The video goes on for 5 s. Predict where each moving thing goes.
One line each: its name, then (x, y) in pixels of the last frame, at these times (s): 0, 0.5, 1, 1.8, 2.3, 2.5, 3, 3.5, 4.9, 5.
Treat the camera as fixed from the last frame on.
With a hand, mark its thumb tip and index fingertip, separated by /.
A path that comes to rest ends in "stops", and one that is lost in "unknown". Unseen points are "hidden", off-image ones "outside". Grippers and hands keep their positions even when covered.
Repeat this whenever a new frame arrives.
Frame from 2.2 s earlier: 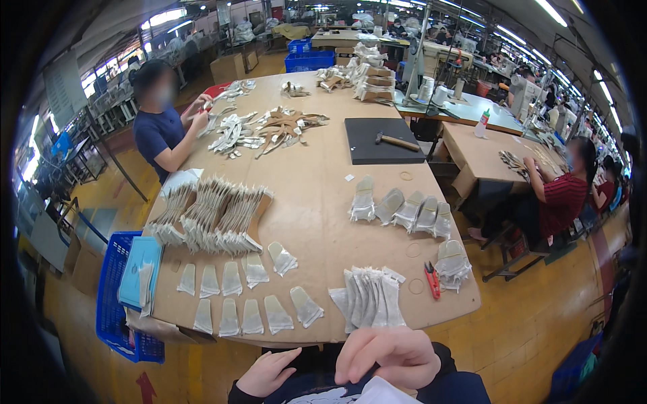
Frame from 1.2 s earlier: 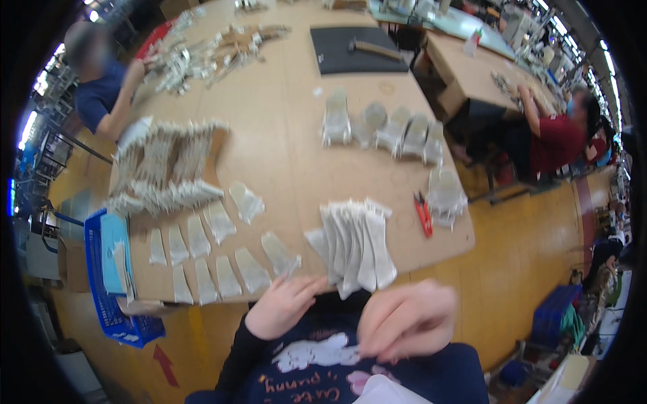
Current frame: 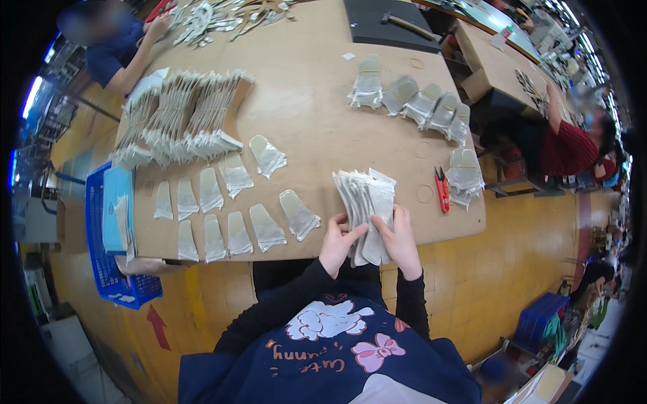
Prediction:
stack of silver-white shoe pieces: (367, 210) (363, 216) (324, 222) (299, 233) (296, 226) (290, 228) (284, 226) (284, 228) (277, 235) (278, 235)
silver-white piece with brown backing: hidden (410, 189) (385, 196) (368, 203) (363, 190) stops
silver-white flared piece: hidden hidden hidden hidden hidden hidden (302, 243) (300, 264) (379, 228) (380, 224)
left hand: (365, 226)/(353, 218) (379, 253)/(375, 217) (336, 256)/(340, 226) (301, 263)/(307, 239) (309, 256)/(308, 232) (304, 256)/(303, 231) (306, 259)/(307, 233) (305, 262)/(304, 238) (259, 251)/(279, 237) (262, 252)/(284, 239)
right hand: (375, 217)/(389, 207) (378, 234)/(397, 207) (383, 218)/(406, 187) (348, 227)/(355, 206) (325, 254)/(332, 224) (320, 260)/(325, 223) (318, 262)/(324, 231) (323, 266)/(322, 256) (395, 222)/(395, 222) (397, 221)/(399, 221)

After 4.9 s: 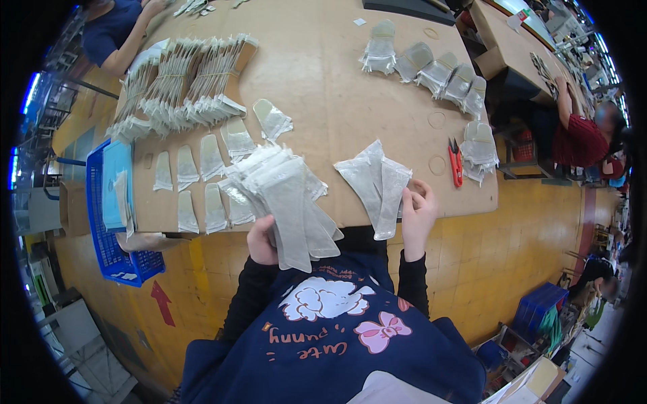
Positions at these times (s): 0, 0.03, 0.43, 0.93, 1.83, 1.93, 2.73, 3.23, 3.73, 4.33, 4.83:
stack of silver-white shoe pieces: (281, 200) (282, 200) (295, 198) (291, 200) (283, 194) (288, 194) (295, 199) (294, 199) (298, 199) (303, 200) (271, 190)
silver-white flared piece: hidden hidden hidden hidden (419, 160) (418, 162) (419, 184) stops
silver-white flared piece: hidden hidden (311, 218) (331, 224) (419, 193) (419, 196) (437, 198) stops
small bunch of silver-white pieces: hidden hidden hidden hidden hidden hidden hidden (325, 215) (333, 218) (343, 218) (423, 88)
left hand: (261, 217)/(284, 202) (265, 218)/(289, 204) (291, 225)/(310, 206) (302, 226)/(309, 200) (292, 220)/(297, 196) (294, 222)/(300, 197) (299, 228)/(307, 203) (308, 233)/(314, 205) unknown
right hand: (406, 189)/(406, 190) (408, 189)/(409, 190) (336, 215)/(342, 196) (344, 227)/(352, 210) (425, 186)/(429, 181) (425, 187)/(431, 182) (410, 195)/(413, 184) (335, 230)/(347, 219) (338, 230)/(351, 222) (353, 214)/(356, 205) (425, 133)/(433, 106)

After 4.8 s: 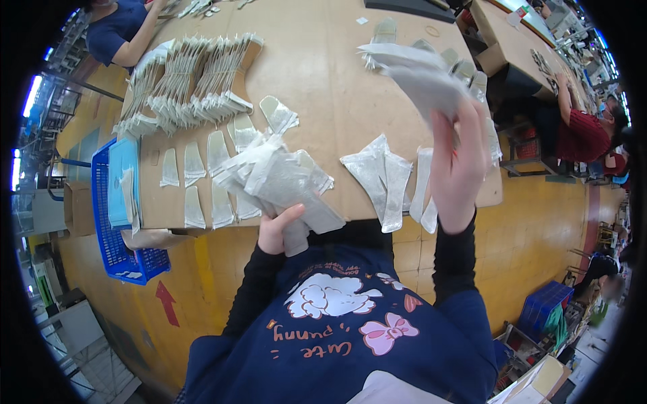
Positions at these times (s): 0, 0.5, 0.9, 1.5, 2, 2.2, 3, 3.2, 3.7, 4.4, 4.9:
stack of silver-white shoe pieces: (278, 187) (275, 203) (283, 198) (295, 195) (296, 195) (295, 192) (277, 196) (279, 196) (275, 199) (261, 197) (264, 200)
small bunch of silver-white pieces: (425, 83) (359, 82) (361, 92) stops
silver-white flared piece: hidden hidden hidden hidden hidden hidden (324, 213) (313, 216) (307, 221) (431, 182) (415, 166)
left hand: (299, 209)/(300, 189) (295, 224)/(301, 203) (290, 224)/(302, 203) (304, 222)/(313, 206) (294, 214)/(313, 196) (297, 214)/(307, 191) (289, 217)/(295, 193) (283, 217)/(294, 197) (288, 225)/(290, 204) (279, 213)/(273, 189) (280, 215)/(272, 192)
right hand: (428, 126)/(435, 99) (368, 87)/(366, 72) (336, 159)/(327, 136) (333, 221)/(336, 203) (344, 215)/(345, 208) (364, 210)/(363, 195) (338, 238)/(339, 226) (325, 242)/(328, 229) (321, 244)/(321, 230) (427, 189)/(448, 170) (413, 182)/(432, 164)

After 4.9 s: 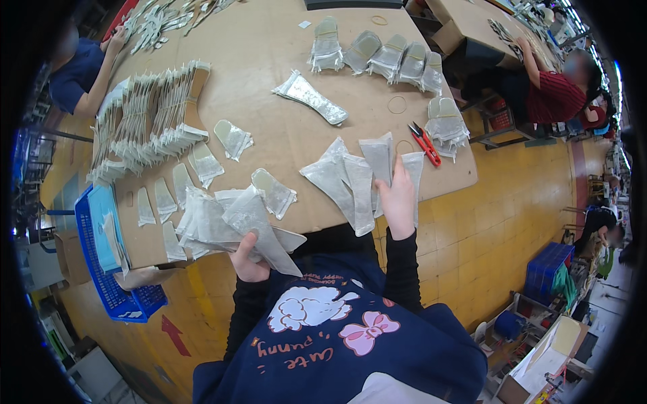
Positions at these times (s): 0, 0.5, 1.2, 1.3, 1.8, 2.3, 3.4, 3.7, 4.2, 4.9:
stack of silver-white shoe pieces: (235, 224) (232, 224) (239, 226) (244, 221) (251, 224) (260, 218) (253, 217) (250, 219) (259, 215) (250, 215)
silver-white flared piece: (380, 170) (384, 122) (312, 98) stops
silver-white flared piece: (379, 162) (384, 119) (312, 96) stops
left hand: (251, 237)/(241, 214) (250, 238)/(239, 212) (253, 243)/(254, 219) (262, 239)/(260, 214) (243, 239)/(252, 215) (258, 232)/(255, 210) (281, 238)/(269, 213) (275, 241)/(267, 216) (282, 235)/(280, 216) (269, 227)/(264, 208)
right hand: (380, 179)/(397, 156) (386, 144)/(392, 127) (323, 148)/(315, 133) (322, 198)/(315, 188) (295, 246)/(300, 237) (309, 238)/(313, 231) (332, 207)/(332, 195) (304, 232)/(302, 220) (307, 233)/(310, 214) (313, 229)/(318, 206)

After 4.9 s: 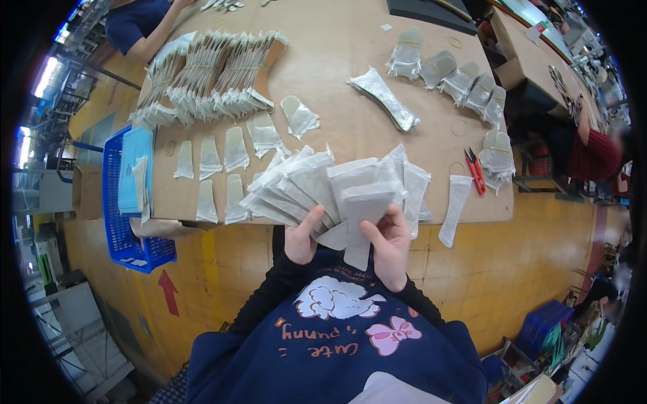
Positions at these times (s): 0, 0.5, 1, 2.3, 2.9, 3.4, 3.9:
stack of silver-white shoe pieces: (300, 194) (311, 195) (318, 197) (318, 200) (314, 193) (293, 189) (311, 193)
small bunch of silver-white pieces: hidden hidden hidden hidden hidden (354, 192) (333, 205)
left hand: (318, 211)/(315, 191) (326, 212)/(323, 194) (344, 233)/(340, 201) (338, 230)/(333, 206) (339, 216)/(336, 193) (311, 217)/(314, 192) (342, 230)/(338, 197)
right hand: (363, 223)/(373, 203) (362, 220)/(377, 200) (360, 220)/(376, 203) (365, 221)/(371, 199) (352, 210)/(350, 190) (362, 214)/(374, 178) (348, 226)/(343, 189)

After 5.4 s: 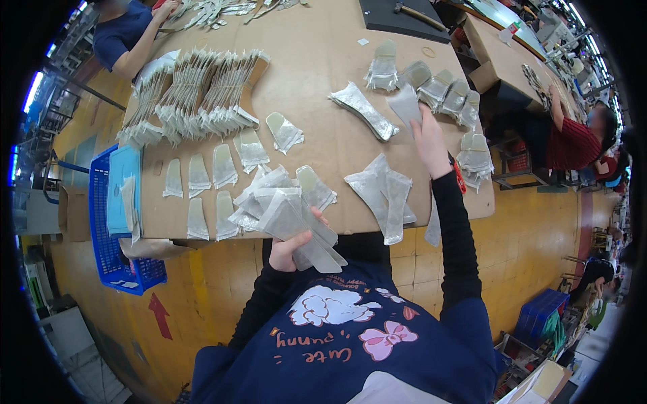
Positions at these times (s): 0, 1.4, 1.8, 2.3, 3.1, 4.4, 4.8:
stack of silver-white shoe pieces: (288, 215) (301, 209) (297, 206) (308, 212) (324, 222) (313, 230) (305, 222)
small bunch of silver-white pieces: (407, 109) (364, 111) (364, 111) (364, 111) (364, 111) (364, 111) hidden
small bunch of silver-white pieces: hidden hidden hidden hidden (404, 192) (417, 107) (351, 107)
left hand: (309, 235)/(315, 210) (320, 222)/(321, 206) (323, 226)/(319, 206) (332, 232)/(328, 211) (348, 259)/(342, 221) (332, 261)/(329, 237) (327, 252)/(321, 229)
right hand: (413, 120)/(417, 104) (355, 217)/(368, 195) (360, 228)/(369, 226) (373, 214)/(370, 208) (407, 189)/(406, 177) (422, 121)/(429, 103) (363, 114)/(364, 98)

